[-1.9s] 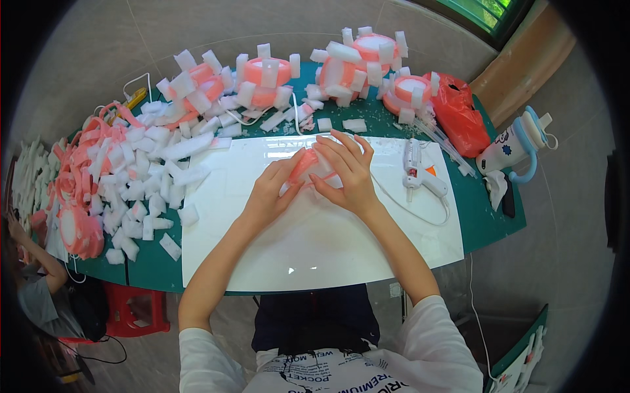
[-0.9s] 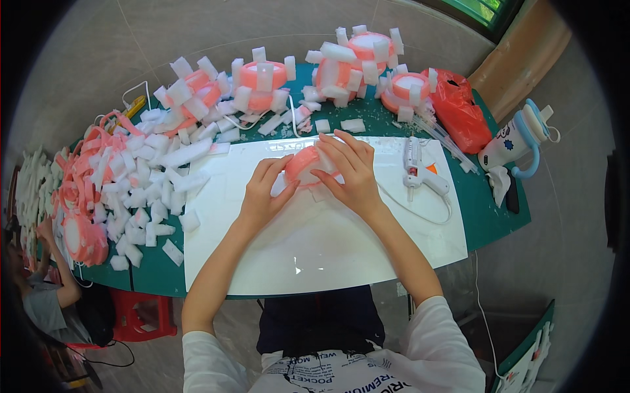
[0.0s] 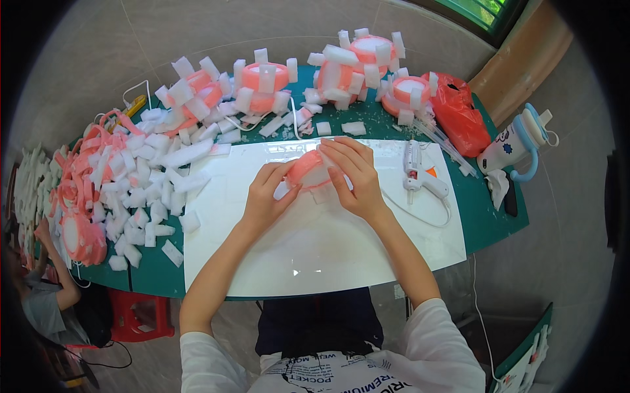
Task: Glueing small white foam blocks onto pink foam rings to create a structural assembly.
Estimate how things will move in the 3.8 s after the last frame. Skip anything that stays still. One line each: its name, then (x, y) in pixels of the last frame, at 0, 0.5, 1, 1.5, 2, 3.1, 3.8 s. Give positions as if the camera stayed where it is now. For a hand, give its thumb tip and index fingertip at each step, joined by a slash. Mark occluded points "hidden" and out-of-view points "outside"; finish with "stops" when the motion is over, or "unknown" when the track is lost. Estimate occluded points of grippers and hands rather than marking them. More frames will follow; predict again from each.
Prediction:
right hand: (328, 171)/(324, 150) (327, 183)/(328, 151) (327, 179)/(325, 151) (322, 181)/(322, 150) (327, 182)/(324, 148) (342, 173)/(327, 153) (333, 180)/(325, 153)

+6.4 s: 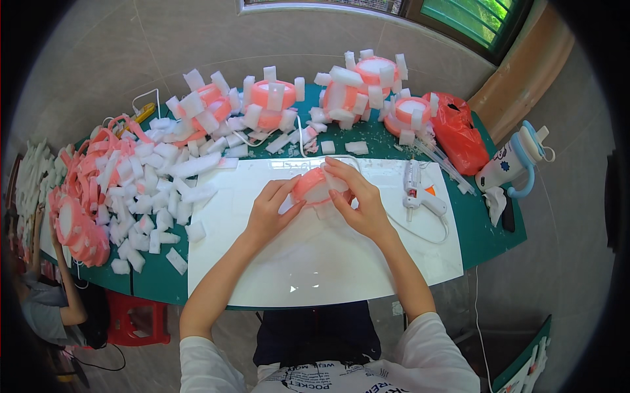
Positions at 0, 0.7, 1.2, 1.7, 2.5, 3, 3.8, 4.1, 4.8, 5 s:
right hand: (331, 196)/(329, 169) (339, 187)/(330, 170) (339, 186)/(330, 169) unknown

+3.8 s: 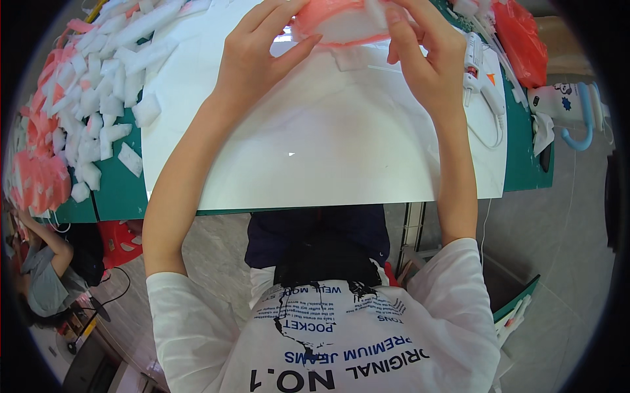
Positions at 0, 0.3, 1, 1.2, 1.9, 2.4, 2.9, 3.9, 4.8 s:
pink foam ring with white centre and tabs: (343, 20) (343, 18) (340, 20) (339, 21) (337, 23) (339, 23) (338, 21) (338, 15) (316, 12)
left hand: (310, 35)/outside (311, 36)/(311, 0) (308, 44)/(307, 7) (308, 45)/(309, 9) (311, 47)/(311, 9) (313, 48)/(312, 11) (312, 45)/(312, 7) (306, 34)/(299, 12) (290, 8)/outside
right hand: (394, 13)/outside (389, 13)/outside (383, 20)/outside (387, 24)/outside (370, 26)/outside (375, 30)/outside (366, 20)/outside (455, 17)/outside (472, 87)/(481, 70)

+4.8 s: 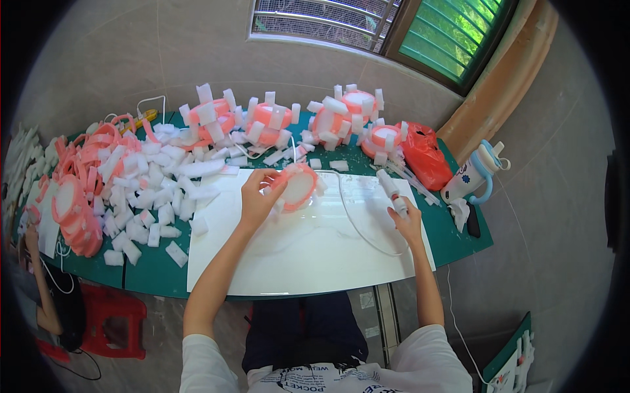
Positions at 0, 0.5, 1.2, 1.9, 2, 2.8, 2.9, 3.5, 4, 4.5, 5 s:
white hot glue gun: (393, 195) (380, 196) (352, 193) (356, 194) (357, 195) (387, 201) (383, 199) (379, 204) stops
small white foam block: hidden hidden hidden hidden hidden hidden hidden hidden (128, 182) (323, 161) (316, 170)
left hand: (285, 185)/(278, 175) (286, 189)/(286, 175) (291, 194)/(290, 180) (292, 195)/(291, 181) (292, 195)/(292, 182) (299, 191)/(295, 177) (301, 191)/(297, 177) (302, 193)/(299, 181) (293, 190)/(289, 175) (296, 197)/(296, 182) (295, 197)/(295, 182)
right hand: (388, 210)/(392, 197) (370, 218)/(368, 203) (347, 218)/(346, 216) (351, 219)/(353, 216) (351, 219)/(354, 216) (397, 214)/(394, 195) (398, 216)/(394, 196) (163, 195)/(154, 194) (148, 198)/(142, 195) (326, 169)/(320, 148) (316, 181)/(313, 164)

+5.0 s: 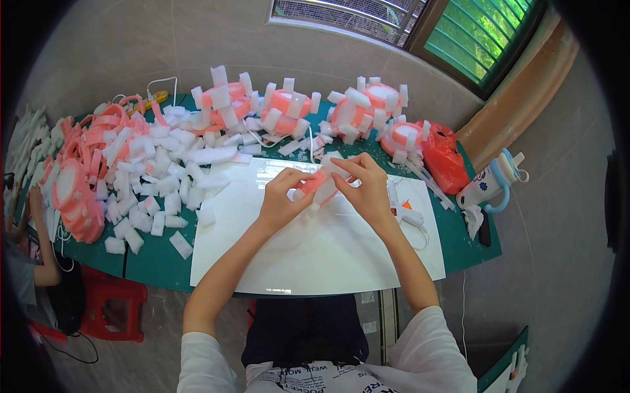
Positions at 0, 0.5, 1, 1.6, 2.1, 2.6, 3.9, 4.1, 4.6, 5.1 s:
right hand: (335, 178)/(333, 160) (337, 183)/(335, 165) (338, 181)/(337, 163) (343, 184)/(342, 167) (342, 185)/(342, 167) (341, 185)/(341, 168) (340, 195)/(341, 170) stops

